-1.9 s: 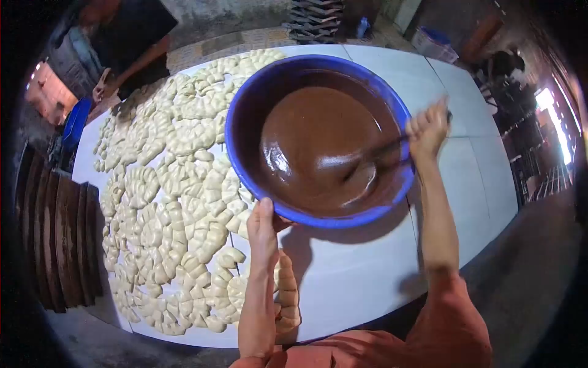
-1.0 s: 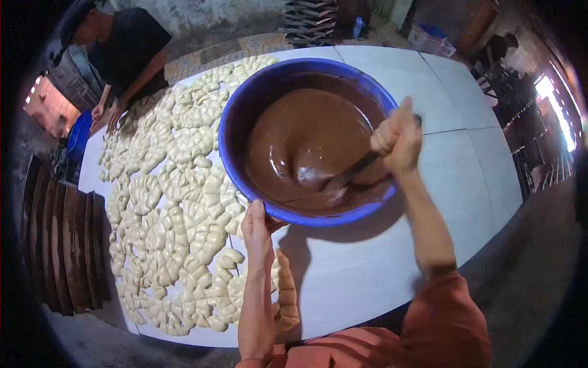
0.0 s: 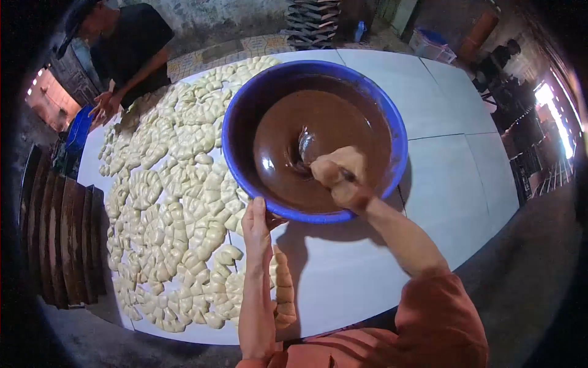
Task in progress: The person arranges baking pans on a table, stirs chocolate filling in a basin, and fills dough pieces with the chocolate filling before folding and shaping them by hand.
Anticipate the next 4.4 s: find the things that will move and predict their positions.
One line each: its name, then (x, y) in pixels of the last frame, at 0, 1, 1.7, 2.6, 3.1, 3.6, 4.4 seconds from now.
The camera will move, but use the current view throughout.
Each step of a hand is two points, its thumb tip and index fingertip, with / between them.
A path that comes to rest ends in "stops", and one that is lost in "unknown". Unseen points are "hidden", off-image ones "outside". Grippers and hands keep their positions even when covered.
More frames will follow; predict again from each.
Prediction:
black ladle: (317, 169) (350, 142) (391, 154) (385, 146) stops
pale dough piece: hidden hidden hidden hidden hidden (142, 292) (157, 291)
left hand: (256, 195)/(272, 199) (256, 192)/(271, 196) (248, 189)/(261, 193) (139, 317)/(154, 304) (128, 356)/(127, 344) (130, 327)/(127, 322) (145, 299)/(141, 291)
right hand: (343, 105)/(336, 138) (397, 81)/(385, 114) (451, 118)/(439, 136) (237, 300)/(239, 303) (116, 342)/(121, 337) (145, 300)/(150, 297) (157, 291)/(157, 283)

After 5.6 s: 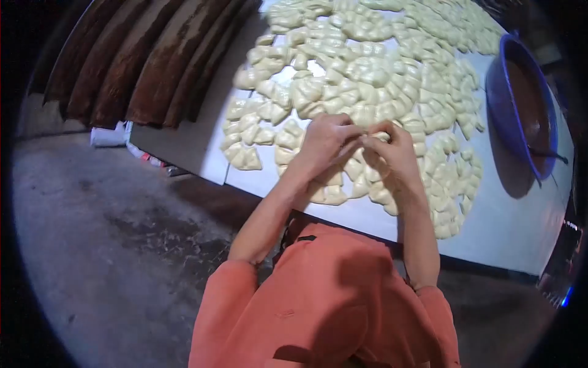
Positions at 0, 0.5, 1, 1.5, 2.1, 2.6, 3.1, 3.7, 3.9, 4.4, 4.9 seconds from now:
pale dough piece: (378, 138) (397, 140) (435, 152) (476, 162) (543, 161) (524, 135) (536, 139) (548, 154) (550, 158) (538, 178) (518, 176)
left hand: (359, 139)/(359, 130) (383, 152)/(380, 124) (426, 151)/(423, 146) (475, 138)/(467, 124) (496, 197)/(500, 170) (474, 174)/(473, 155) (474, 176)/(473, 163) (493, 178)/(491, 167) (517, 172)/(515, 163) (529, 167)/(528, 171) (512, 163)/(508, 163)
right hand: (367, 137)/(370, 134) (405, 141)/(399, 127) (430, 152)/(433, 142) (467, 168)/(473, 156) (541, 160)/(540, 154) (523, 132)/(521, 131) (532, 135)/(531, 136) (548, 140)/(544, 139) (552, 148)/(551, 146) (543, 175)/(541, 168) (505, 178)/(517, 169)

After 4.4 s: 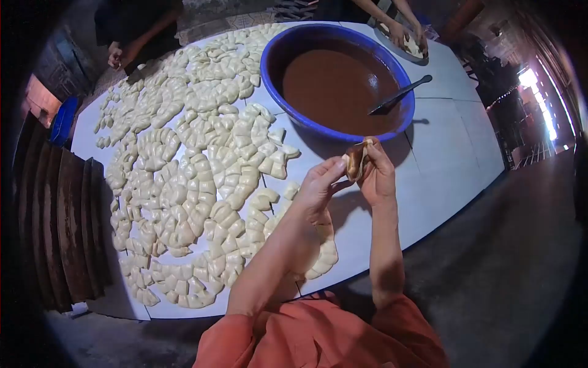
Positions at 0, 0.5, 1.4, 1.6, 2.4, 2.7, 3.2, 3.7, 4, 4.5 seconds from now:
pale dough piece: (356, 160) (335, 177) (347, 203) (352, 212) (351, 238) (354, 239) stops
pale dough piece: hidden hidden hidden hidden hidden hidden hidden (392, 210) (349, 220) (352, 208)
left hand: (340, 158)/(350, 157) (322, 170)/(325, 169) (338, 200)/(343, 194) (345, 210)/(351, 202) (347, 218)/(344, 230) (280, 217)/(280, 214) (301, 233)/(305, 222) (334, 230)/(333, 212) (356, 226)/(350, 208) (342, 209)/(339, 201)
right hand: (374, 142)/(367, 137) (331, 187)/(341, 164) (345, 205)/(352, 196) (351, 203)/(359, 202) (353, 242)/(356, 232) (361, 238)/(365, 230) (323, 233)/(336, 227) (387, 212)/(393, 195) (358, 218)/(352, 202) (355, 208)/(360, 201)

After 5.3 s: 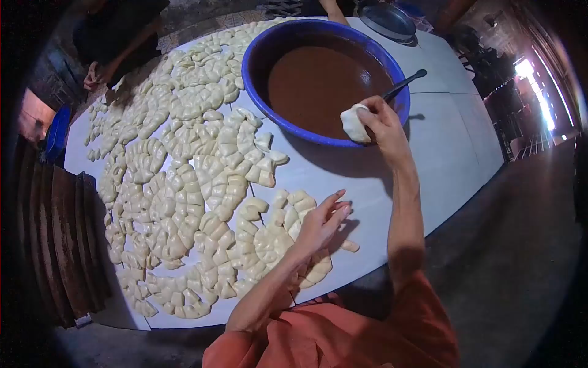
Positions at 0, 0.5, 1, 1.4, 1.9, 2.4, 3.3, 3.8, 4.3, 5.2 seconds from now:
pale dough piece: (356, 123) (329, 128) (360, 123) (360, 168) (344, 187) (341, 200) (351, 213) (352, 226) (354, 237) hidden
left hand: (345, 206)/(341, 188) (318, 215)/(316, 203) (341, 175)/(344, 168) (337, 160)/(350, 162) (336, 185)/(337, 180) (342, 187)/(341, 183) (351, 206)/(352, 202) (353, 209)/(353, 215) (321, 217)/(319, 210) (319, 217)/(316, 205)
right hand: (361, 109)/(359, 108) (329, 125)/(330, 125) (369, 100)/(364, 103) (382, 153)/(374, 147) (339, 197)/(351, 175) (348, 193)/(347, 187) (359, 202)/(362, 204) (364, 219)/(360, 213) (361, 239)/(361, 231) (366, 226)/(365, 207)

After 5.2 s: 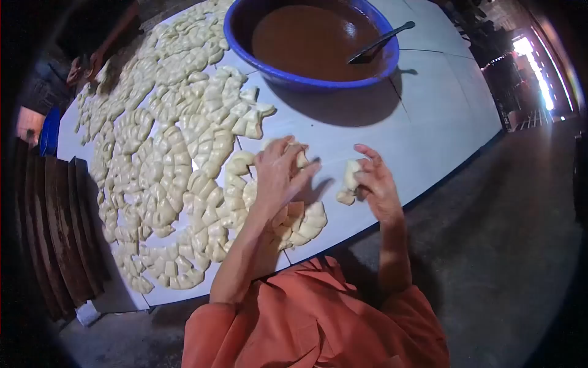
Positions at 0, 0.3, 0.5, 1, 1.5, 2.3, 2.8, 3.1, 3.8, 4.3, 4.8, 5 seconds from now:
pale dough piece: (353, 174) (330, 166) (331, 153) (319, 92) (308, 71) (338, 108) (325, 126) (324, 137) (331, 144) (335, 175) (339, 186) (335, 187)
left hand: (308, 163)/(305, 151) (322, 168)/(321, 161) (330, 151)/(314, 119) (340, 142)/(325, 118) (295, 152)/(297, 142) (322, 105)/(336, 104) (314, 125)/(315, 121) (323, 123)/(323, 122) (328, 139)/(334, 134) (323, 155)/(329, 169) (335, 183)/(331, 168) (322, 178)/(317, 159)
right hand: (360, 170)/(357, 150) (336, 165)/(336, 155) (334, 157)/(338, 141) (332, 79)/(330, 76) (312, 69)/(311, 70) (350, 81)/(346, 81) (325, 135)/(333, 113) (328, 130)/(323, 126) (336, 138)/(341, 133) (344, 175)/(340, 166) (350, 181)/(344, 173) (346, 172)/(342, 163)

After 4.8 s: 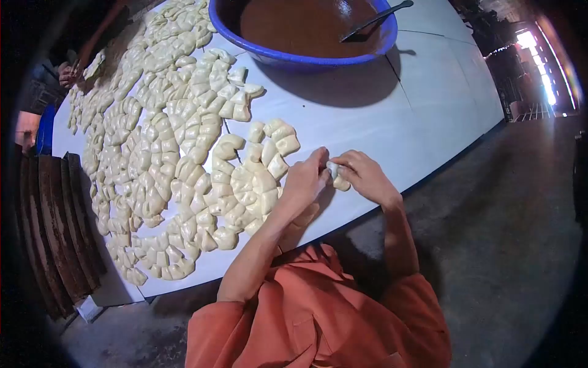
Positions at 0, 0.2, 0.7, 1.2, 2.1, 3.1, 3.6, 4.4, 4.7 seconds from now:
pale dough piece: hidden hidden (303, 136) (324, 138) (320, 44) (309, 71) (324, 113) (345, 125) (342, 140)
left hand: (327, 167)/(323, 151) (312, 162)/(307, 141) (279, 138)/(284, 130) (322, 146)/(316, 136) (317, 112)/(303, 93) (291, 75)/(312, 78) (313, 112)/(313, 106) (336, 122)/(340, 117) (347, 136)/(350, 133)
right hand: (343, 166)/(338, 156) (339, 155)/(335, 146) (314, 135)/(312, 131) (328, 135)/(323, 125) (326, 30)/(322, 30) (324, 44)/(314, 46) (321, 124)/(328, 104) (344, 126)/(352, 117) (349, 128)/(354, 127)

